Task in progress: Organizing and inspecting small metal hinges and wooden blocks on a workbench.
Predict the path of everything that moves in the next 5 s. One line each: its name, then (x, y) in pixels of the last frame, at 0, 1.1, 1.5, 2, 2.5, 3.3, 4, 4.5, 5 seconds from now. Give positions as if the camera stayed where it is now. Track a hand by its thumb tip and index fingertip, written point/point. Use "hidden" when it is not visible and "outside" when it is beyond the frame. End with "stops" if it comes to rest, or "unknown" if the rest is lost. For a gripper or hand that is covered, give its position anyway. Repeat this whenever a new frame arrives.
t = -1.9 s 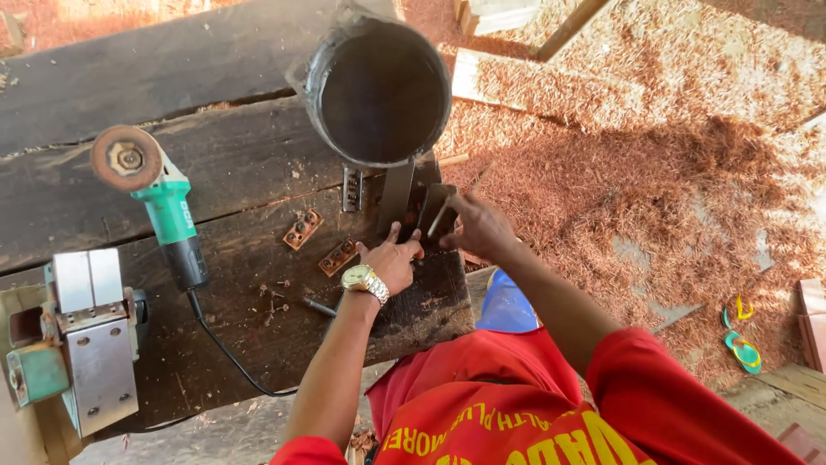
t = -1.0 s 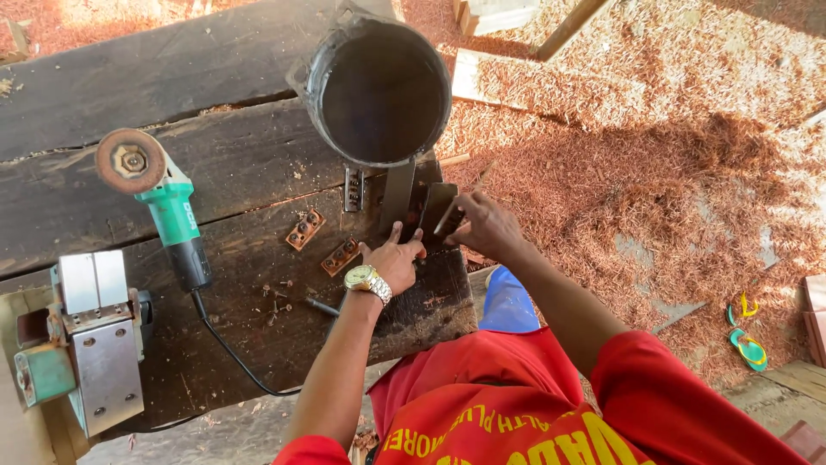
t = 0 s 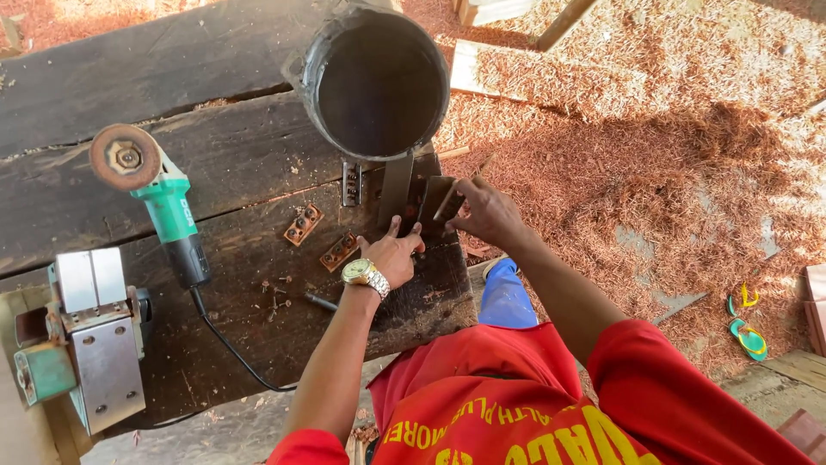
slotted metal planer blade: (448, 201) (452, 199) (442, 220) (478, 213) (469, 258) (458, 258) (442, 223) (469, 192) (440, 234)
left hand: (400, 264)/(419, 256) (401, 263)/(418, 257) (401, 264)/(418, 257) (431, 245)/(428, 217) (468, 259)/(464, 260) (447, 261)/(450, 247) (407, 240)/(417, 212) (403, 243)/(414, 210) (403, 243)/(416, 205)
right hand: (449, 231)/(458, 196) (449, 227)/(460, 192) (441, 242)/(445, 197) (495, 210)/(480, 232) (499, 241)/(465, 270) (450, 291)/(467, 236) (433, 248)/(454, 200) (455, 215)/(478, 180) (433, 261)/(448, 216)

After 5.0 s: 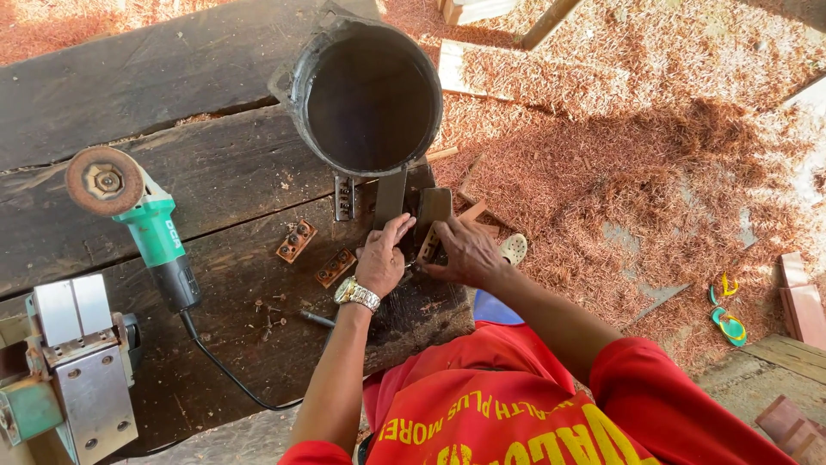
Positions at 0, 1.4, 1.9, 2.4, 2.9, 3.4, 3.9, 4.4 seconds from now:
slotted metal planer blade: (430, 244) (448, 208) (445, 212) stops
right hand: (424, 272)/(438, 226) (436, 229)/(460, 191) (434, 233)/(457, 199) (434, 240)/(455, 206) (432, 238)/(448, 206) (431, 243)/(450, 203) (433, 245)/(459, 209) (436, 238)/(458, 210)

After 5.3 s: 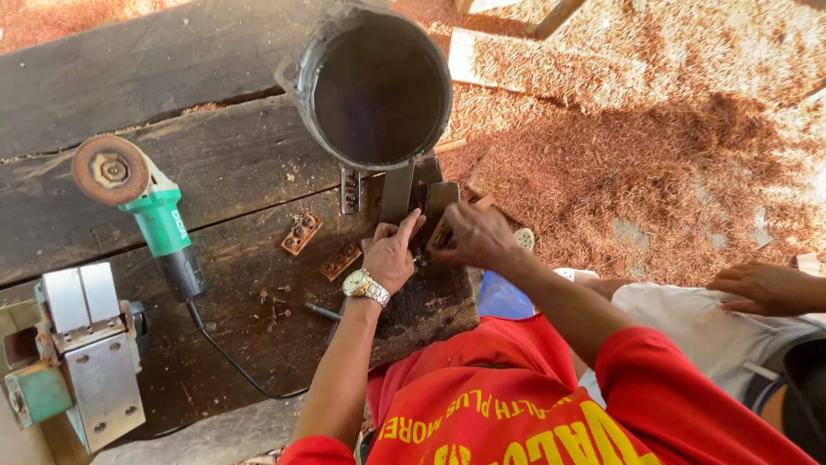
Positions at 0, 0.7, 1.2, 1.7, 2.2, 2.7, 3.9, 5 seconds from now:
slotted metal planer blade: (440, 232) (472, 182) (479, 180) (479, 181) (487, 175) (501, 236) (473, 235) (481, 239)
left hand: (399, 252)/(413, 207) (405, 252)/(406, 228) (400, 254)/(413, 212) (400, 254)/(409, 213) (401, 253)/(407, 225) (416, 238)/(412, 199) (478, 242)/(470, 230) (477, 248)/(476, 233)
right hand: (430, 259)/(454, 227) (456, 209)/(483, 172) (463, 202)/(491, 178) (463, 203)/(491, 179) (473, 193)/(501, 172) (536, 221)/(488, 239) (484, 223)/(459, 250) (498, 221)/(466, 247)

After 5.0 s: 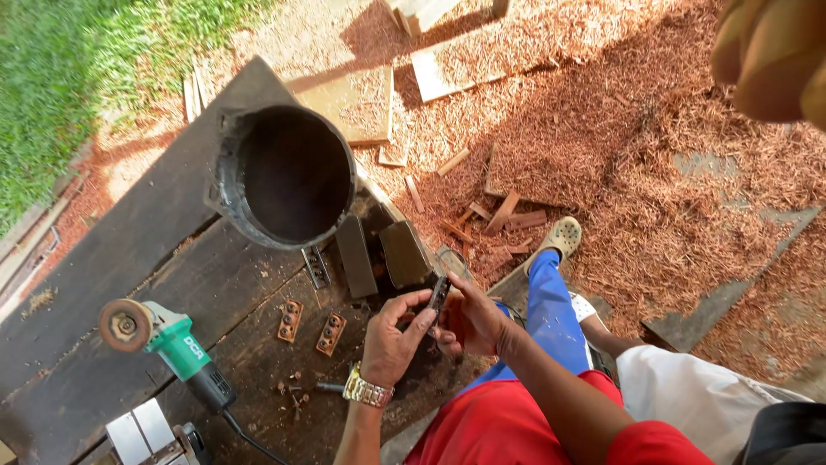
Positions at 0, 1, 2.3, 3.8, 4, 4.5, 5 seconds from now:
slotted metal planer blade: (438, 297) (432, 301) (427, 275) (416, 292) (433, 255) (431, 274) (419, 281)
left hand: (429, 310)/(429, 293) (414, 300)/(421, 305) (403, 317)/(404, 296) (449, 351)/(450, 349) (451, 343)/(447, 328) (450, 342)/(451, 341) (450, 338)/(434, 305)
right hand: (451, 271)/(428, 310) (454, 273)/(422, 309) (424, 301)/(438, 248) (414, 315)/(428, 272) (425, 273)/(453, 246) (420, 305)/(442, 274) (415, 295)/(440, 268)

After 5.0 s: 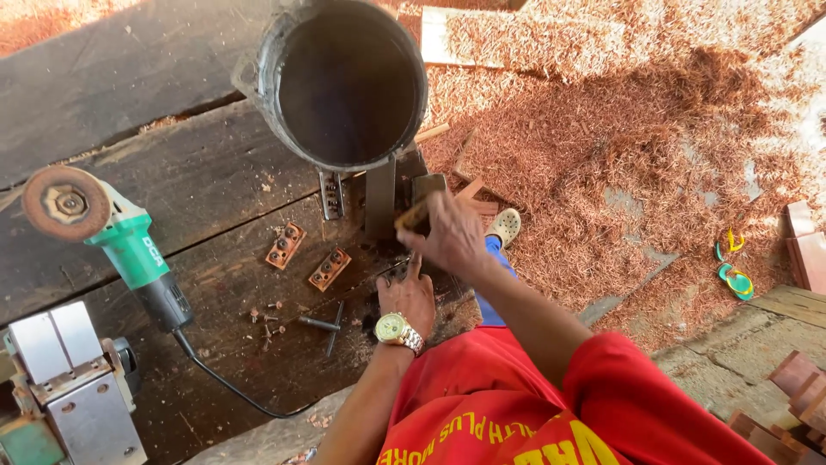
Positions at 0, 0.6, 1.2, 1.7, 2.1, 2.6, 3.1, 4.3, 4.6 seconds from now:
slotted metal planer blade: (413, 214) (413, 218) (414, 224) (436, 187) (416, 224) (444, 184) (428, 222) (413, 225) (417, 215)
left hand: (425, 278)/(415, 244) (424, 286)/(421, 286) (427, 281)/(420, 273) (426, 291)/(423, 294) (425, 290)/(422, 293) (426, 291)/(423, 296) (425, 288)/(422, 297) (425, 289)/(422, 291) (425, 287)/(420, 279)
right hand: (405, 227)/(437, 207) (407, 229)/(431, 211) (407, 232)/(436, 215) (425, 209)/(459, 187) (407, 235)/(439, 208) (429, 202)/(459, 189) (414, 240)/(441, 215) (410, 235)/(443, 210) (414, 229)/(431, 214)

